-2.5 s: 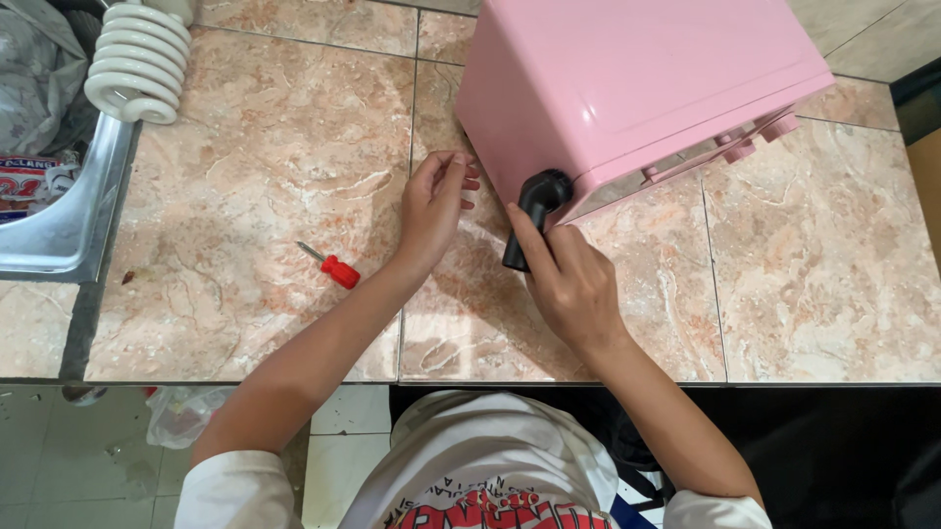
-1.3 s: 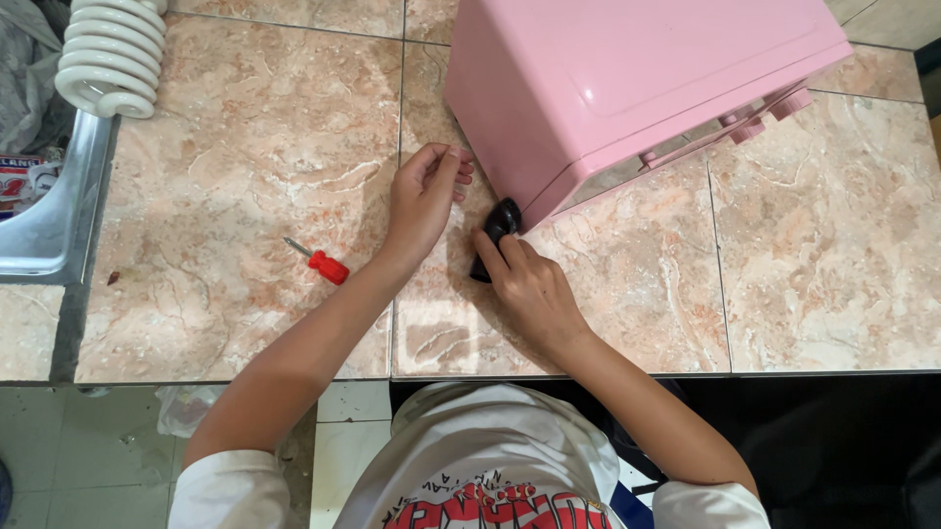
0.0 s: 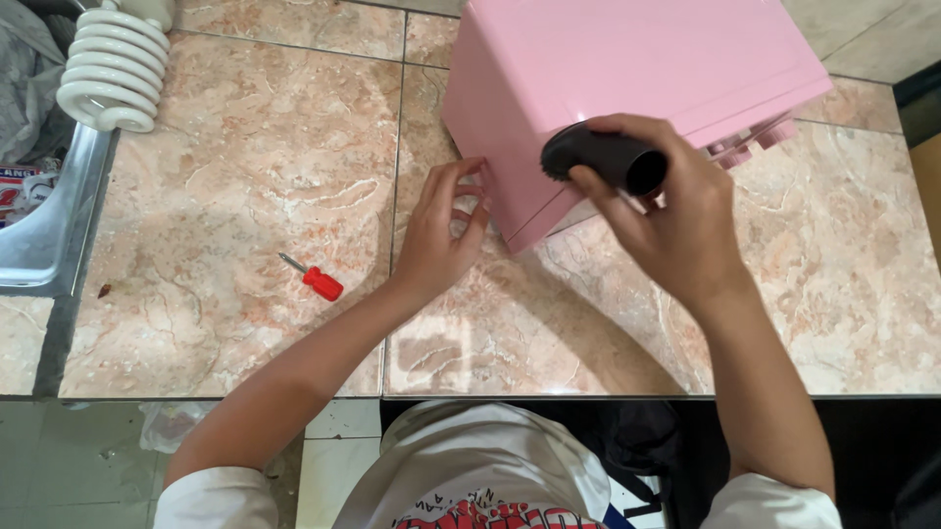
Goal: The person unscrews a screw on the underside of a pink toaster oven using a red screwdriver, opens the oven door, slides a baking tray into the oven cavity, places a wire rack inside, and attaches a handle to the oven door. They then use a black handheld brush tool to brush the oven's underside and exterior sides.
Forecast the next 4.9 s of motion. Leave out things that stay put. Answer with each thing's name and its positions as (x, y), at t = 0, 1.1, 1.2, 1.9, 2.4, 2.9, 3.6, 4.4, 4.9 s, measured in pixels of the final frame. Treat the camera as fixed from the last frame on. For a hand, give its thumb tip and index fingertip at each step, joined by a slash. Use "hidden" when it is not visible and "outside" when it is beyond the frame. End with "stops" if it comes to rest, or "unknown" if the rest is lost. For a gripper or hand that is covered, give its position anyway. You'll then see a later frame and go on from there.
black handheld brush tool: (600, 157) (514, 0) (533, 23) (598, 86) outside (589, 79) outside outside (653, 70)
pink toaster oven: (625, 96) (625, 96) (625, 96) (636, 88) (597, 63) (590, 51) (564, 52) (570, 43) (570, 43)
left hand: (487, 204)/(481, 159) (473, 191)/(472, 159) (468, 188)/(466, 161) (602, 209)/(513, 80) (511, 158)/(472, 59) (483, 144)/(456, 50) (448, 131)/(418, 31) (581, 157)/(549, 64) (596, 156)/(567, 66)
right hand: (571, 167)/(592, 117) (501, 24)/outside (527, 57)/outside (593, 122)/(581, 55) outside (595, 108)/(564, 50) outside outside (648, 111)/(634, 53)

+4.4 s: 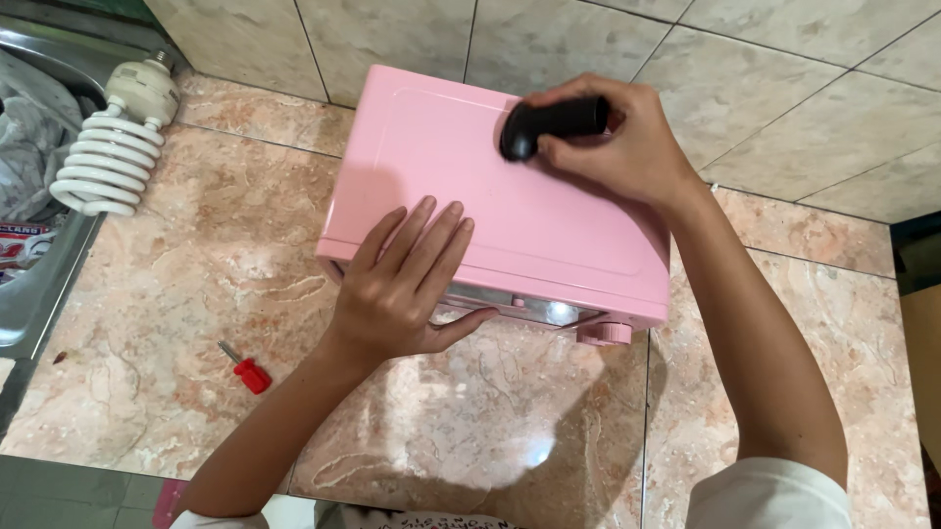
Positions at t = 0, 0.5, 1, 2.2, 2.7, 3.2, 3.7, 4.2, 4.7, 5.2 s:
black handheld brush tool: (551, 123) (569, 241) (590, 133) (677, 270) (699, 177) (685, 221) (666, 310) (669, 206) (656, 300) (634, 249)
left hand: (494, 311)/(465, 227) (510, 311)/(484, 229) (542, 321)/(522, 238) (611, 335)/(591, 250) (647, 345)/(639, 257) (642, 337)/(639, 260) (643, 316)/(649, 257) (645, 314)/(642, 262) (646, 308)/(649, 258) (647, 308)/(655, 259)
right hand: (544, 149)/(536, 110) (563, 278)/(549, 225) (581, 159)/(578, 119) (665, 295)/(662, 252) (687, 188)/(699, 159) (679, 230)/(686, 215) (657, 316)/(664, 305) (662, 208)/(666, 208) (649, 307)/(652, 297) (627, 251)/(626, 256)

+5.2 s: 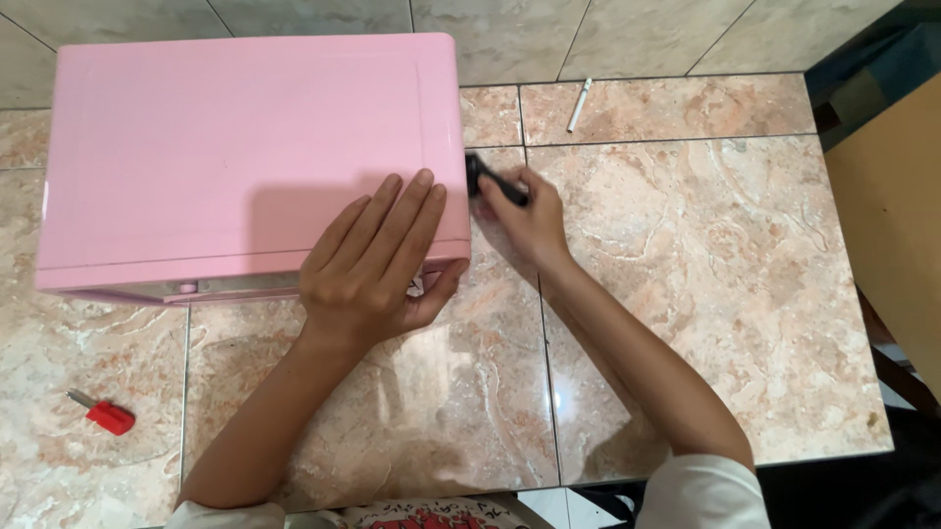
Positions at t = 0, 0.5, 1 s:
black handheld brush tool: (494, 179) (526, 312) (563, 342)
left hand: (459, 249)/(440, 191) (454, 257)/(428, 200) (401, 376)/(417, 364)
right hand: (484, 183)/(489, 188) (523, 325)/(530, 302) (560, 356)/(593, 330)

